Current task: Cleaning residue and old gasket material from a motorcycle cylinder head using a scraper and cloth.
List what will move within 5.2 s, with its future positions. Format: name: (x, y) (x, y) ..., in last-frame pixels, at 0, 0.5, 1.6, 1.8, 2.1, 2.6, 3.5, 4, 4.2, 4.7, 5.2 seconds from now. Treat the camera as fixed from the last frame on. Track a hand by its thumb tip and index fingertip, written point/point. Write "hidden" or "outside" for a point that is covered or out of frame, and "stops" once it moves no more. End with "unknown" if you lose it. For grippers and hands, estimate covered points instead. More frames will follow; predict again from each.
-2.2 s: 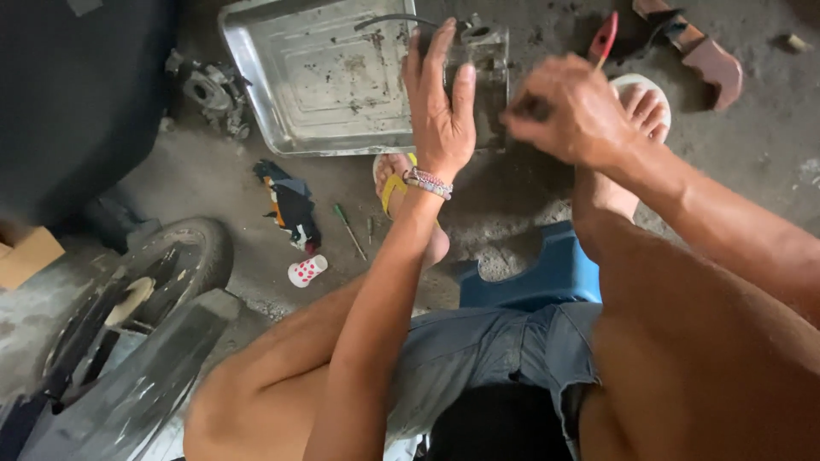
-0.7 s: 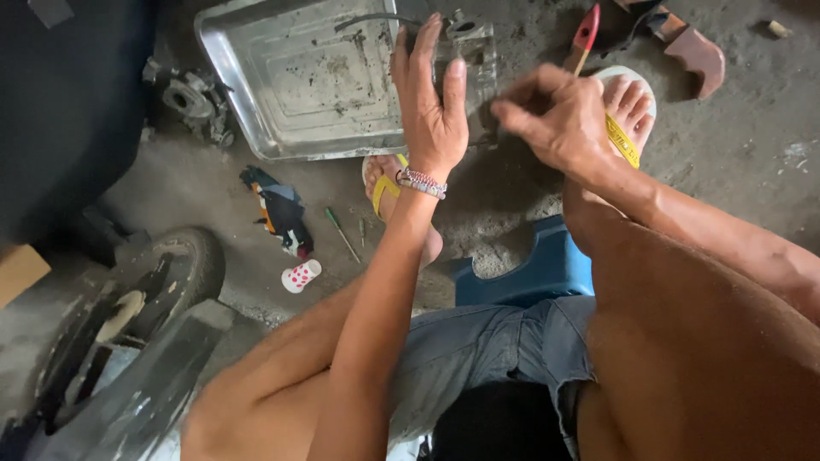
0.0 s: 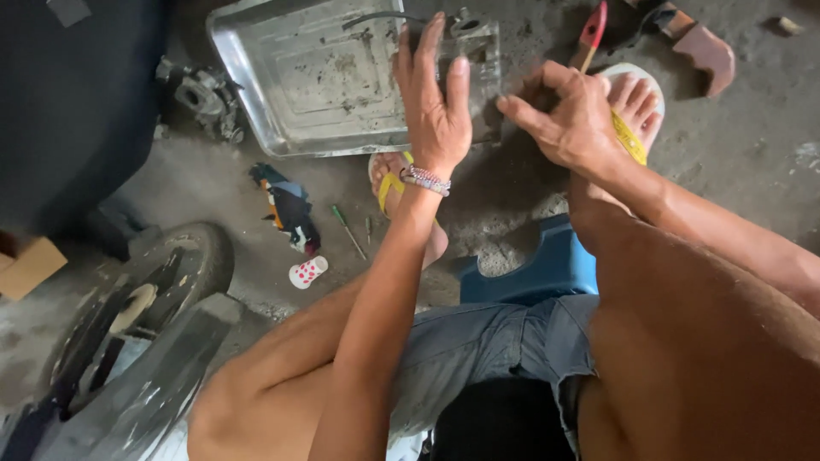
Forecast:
small thin scraper blade: (505, 97) (530, 58) (536, 62) (505, 77) (504, 74) (542, 68) (501, 78) (506, 80) (501, 84) (499, 81) (504, 74)
right hand: (501, 96)/(518, 95) (531, 54)/(546, 63) (534, 64)/(545, 70) (499, 82)/(521, 86) (505, 80)/(520, 86) (533, 72)/(541, 76) (507, 101)/(502, 86) (506, 102)/(506, 90) (501, 103)/(501, 95) (497, 105)/(497, 91) (507, 101)/(508, 85)

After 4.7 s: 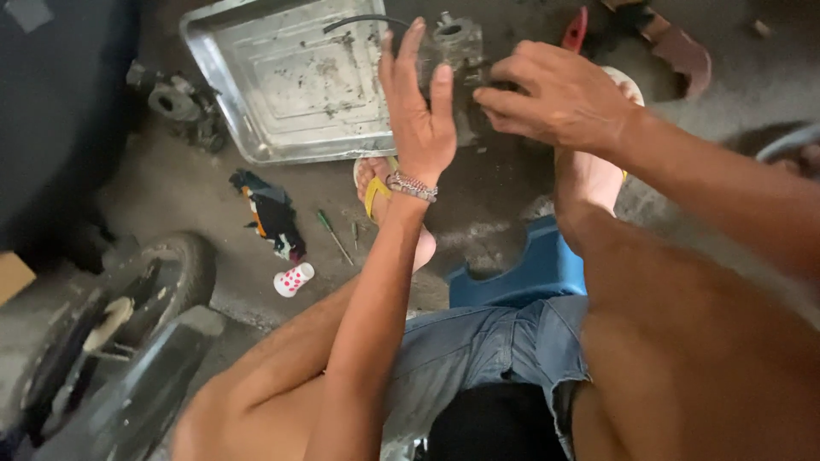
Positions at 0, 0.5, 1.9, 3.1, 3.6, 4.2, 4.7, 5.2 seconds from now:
grey metal cylinder head: (456, 78) (457, 77) (462, 81) (463, 76) (463, 72) (464, 72) (468, 73) (483, 99)
small thin scraper blade: (484, 85) (488, 77) (493, 69) (491, 118) (488, 86) (490, 96) (495, 108) hidden
left hand: (440, 76)/(421, 30) (446, 73)/(427, 26) (449, 63)/(431, 19) (441, 61)/(427, 17) (445, 65)/(430, 17) (447, 64)/(432, 17) (449, 61)/(434, 15) (472, 74)/(440, 25)
right hand: (483, 108)/(483, 94) (492, 104)/(493, 88) (495, 101)/(493, 82) (491, 134)/(489, 115) (494, 93)/(489, 80) (492, 104)/(500, 100) (493, 104)/(504, 102) (664, 0)/outside

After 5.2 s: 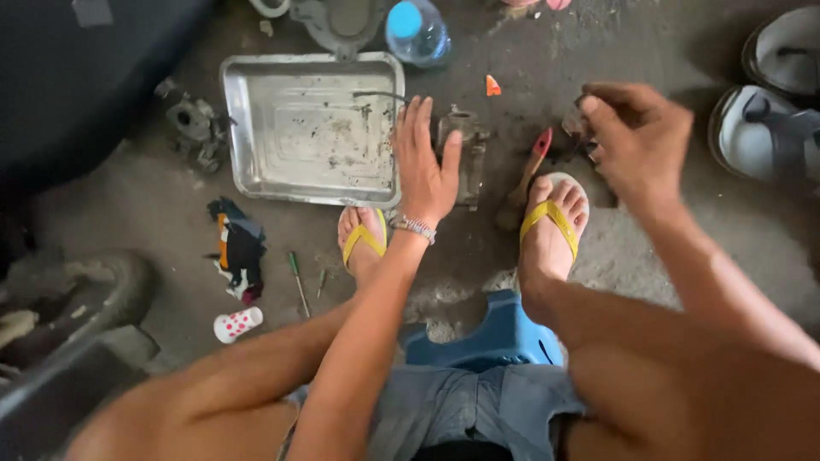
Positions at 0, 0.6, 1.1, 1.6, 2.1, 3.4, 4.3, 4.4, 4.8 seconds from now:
small thin scraper blade: hidden hidden hidden (475, 151) (476, 155) (463, 168) (511, 161) (499, 175) (467, 188)
left hand: (453, 136)/(430, 101) (447, 121)/(405, 92) (445, 120)/(399, 110) (442, 136)/(400, 124) (446, 133)/(407, 120) (446, 129)/(409, 115) (442, 131)/(409, 115) (440, 135)/(409, 115) (436, 139)/(408, 117)
right hand: (587, 97)/(588, 89) (781, 95)/(774, 81) (488, 133)/(510, 122) (474, 158)/(484, 160) (474, 158)/(486, 153) (466, 174)/(468, 175) (504, 173)/(508, 167) (497, 180)/(495, 171) (469, 191)/(466, 184)

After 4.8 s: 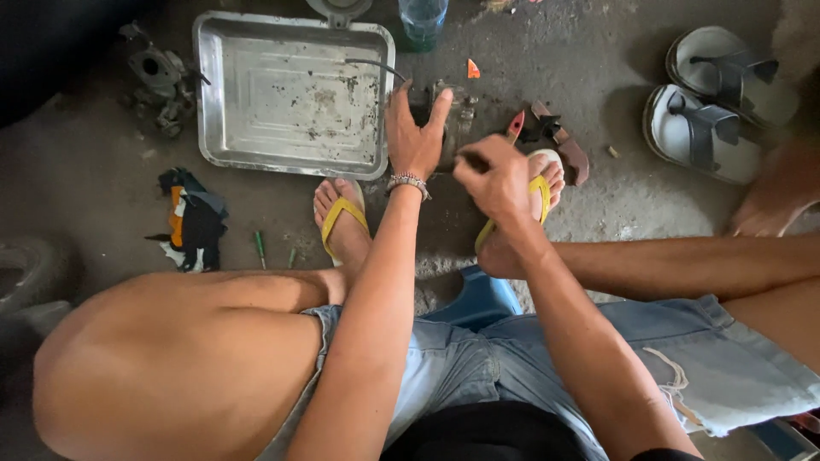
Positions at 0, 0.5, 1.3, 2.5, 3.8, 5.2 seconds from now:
small thin scraper blade: (461, 154) (460, 131) (477, 125) (463, 123) (447, 108) (444, 94)
left hand: (446, 95)/(411, 82) (432, 92)/(411, 82) (424, 94)/(408, 82) stops
right hand: (463, 156)/(460, 150) (461, 136)/(460, 138) (476, 132)/(478, 129) (462, 129)/(466, 124) (448, 112)/(456, 111) (455, 101)/(453, 99)

